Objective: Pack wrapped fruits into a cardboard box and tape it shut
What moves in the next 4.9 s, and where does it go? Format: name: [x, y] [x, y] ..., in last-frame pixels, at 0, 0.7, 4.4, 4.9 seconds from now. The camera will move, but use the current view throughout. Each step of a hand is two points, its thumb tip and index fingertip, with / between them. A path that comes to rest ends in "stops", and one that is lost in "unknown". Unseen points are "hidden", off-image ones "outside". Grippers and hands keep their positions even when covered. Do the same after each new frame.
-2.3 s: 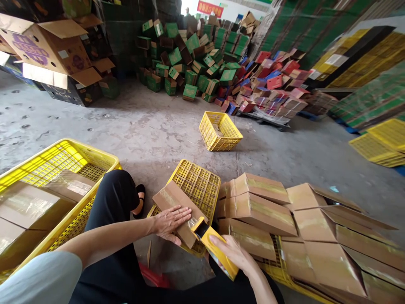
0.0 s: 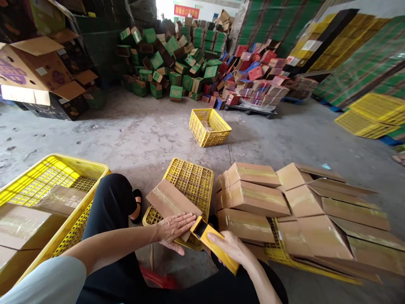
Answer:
yellow and black tape dispenser: [213, 243] [217, 249] [200, 198] [200, 198]
right hand: [207, 231]/[214, 248] [212, 237]/[221, 253] [192, 209]/[196, 204] [200, 200]/[205, 201]

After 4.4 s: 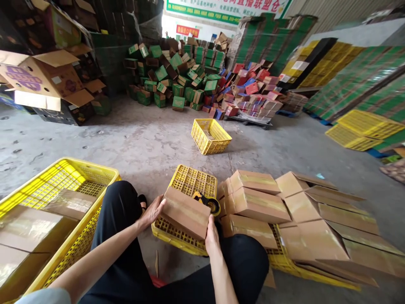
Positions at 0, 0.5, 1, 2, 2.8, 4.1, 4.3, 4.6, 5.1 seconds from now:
left hand: [165, 199]/[165, 195] [170, 191]/[170, 189] [170, 194]/[168, 189] [181, 226]/[182, 205] [175, 210]/[173, 193] [174, 219]/[177, 205] [175, 216]/[177, 203] [175, 215]/[177, 204] [175, 216]/[175, 206]
right hand: [200, 214]/[203, 209] [206, 206]/[210, 207] unknown

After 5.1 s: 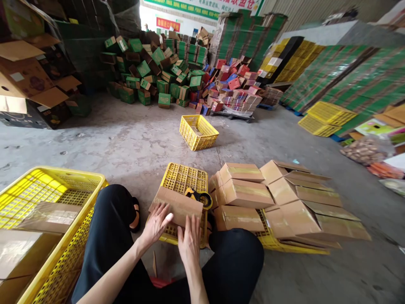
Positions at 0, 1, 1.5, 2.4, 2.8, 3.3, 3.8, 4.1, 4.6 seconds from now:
left hand: [169, 214]/[169, 204] [183, 215]/[185, 200] [176, 215]/[174, 201] [157, 213]/[166, 205] [170, 219]/[179, 205] [161, 210]/[165, 200] [163, 207]/[166, 197] [170, 208]/[173, 198] [158, 202]/[158, 191]

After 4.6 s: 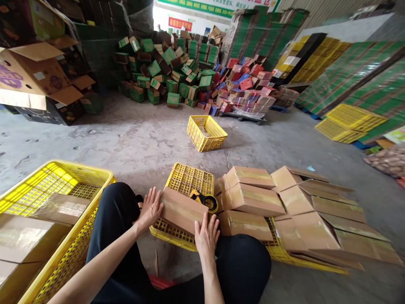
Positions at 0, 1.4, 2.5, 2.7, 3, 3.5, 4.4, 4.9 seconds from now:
left hand: [163, 202]/[163, 191] [174, 215]/[173, 201] [168, 212]/[168, 198] [179, 212]/[178, 198] [177, 210]/[177, 198] [182, 231]/[182, 212] [170, 215]/[170, 201] [188, 208]/[186, 197]
right hand: [197, 221]/[205, 212] [183, 229]/[190, 217] [189, 232]/[193, 217] [181, 223]/[186, 210] [185, 219]/[188, 206] [177, 229]/[181, 215] [188, 225]/[195, 214] [174, 215]/[176, 200]

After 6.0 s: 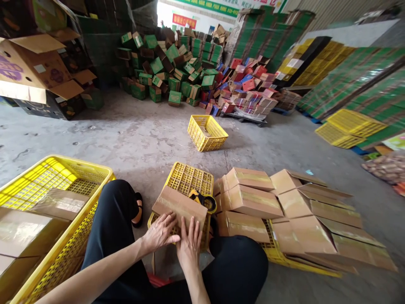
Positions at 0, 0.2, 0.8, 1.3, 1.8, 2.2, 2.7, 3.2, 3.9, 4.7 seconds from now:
left hand: [179, 238]/[179, 220] [179, 238]/[182, 225] [172, 210]/[170, 197] [177, 214]/[175, 200] [183, 237]/[184, 219] [174, 211]/[171, 200] [176, 203]/[172, 192] [175, 206]/[172, 191] [188, 243]/[190, 219] [164, 209]/[165, 198]
right hand: [180, 234]/[183, 218] [176, 238]/[179, 221] [181, 215]/[185, 203] [191, 221]/[203, 214] [178, 237]/[183, 223] [173, 223]/[180, 211] [160, 211]/[161, 195] [185, 214]/[190, 203] [184, 233]/[190, 219] [158, 216]/[162, 202]

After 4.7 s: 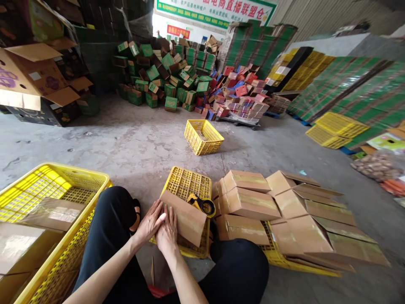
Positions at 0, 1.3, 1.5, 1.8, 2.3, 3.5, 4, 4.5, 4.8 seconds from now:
left hand: [163, 215]/[163, 203] [195, 235]/[194, 218] [192, 239]/[194, 220] [183, 234]/[186, 217] [177, 221]/[177, 209] [176, 227]/[172, 210] [183, 230]/[181, 214] [176, 218]/[178, 208] [168, 211]/[169, 199]
right hand: [156, 222]/[160, 207] [190, 232]/[194, 219] [191, 233]/[195, 219] [186, 231]/[195, 219] [164, 235]/[171, 219] [181, 232]/[191, 221] [162, 233]/[166, 217] [168, 230]/[173, 216] [186, 230]/[192, 217]

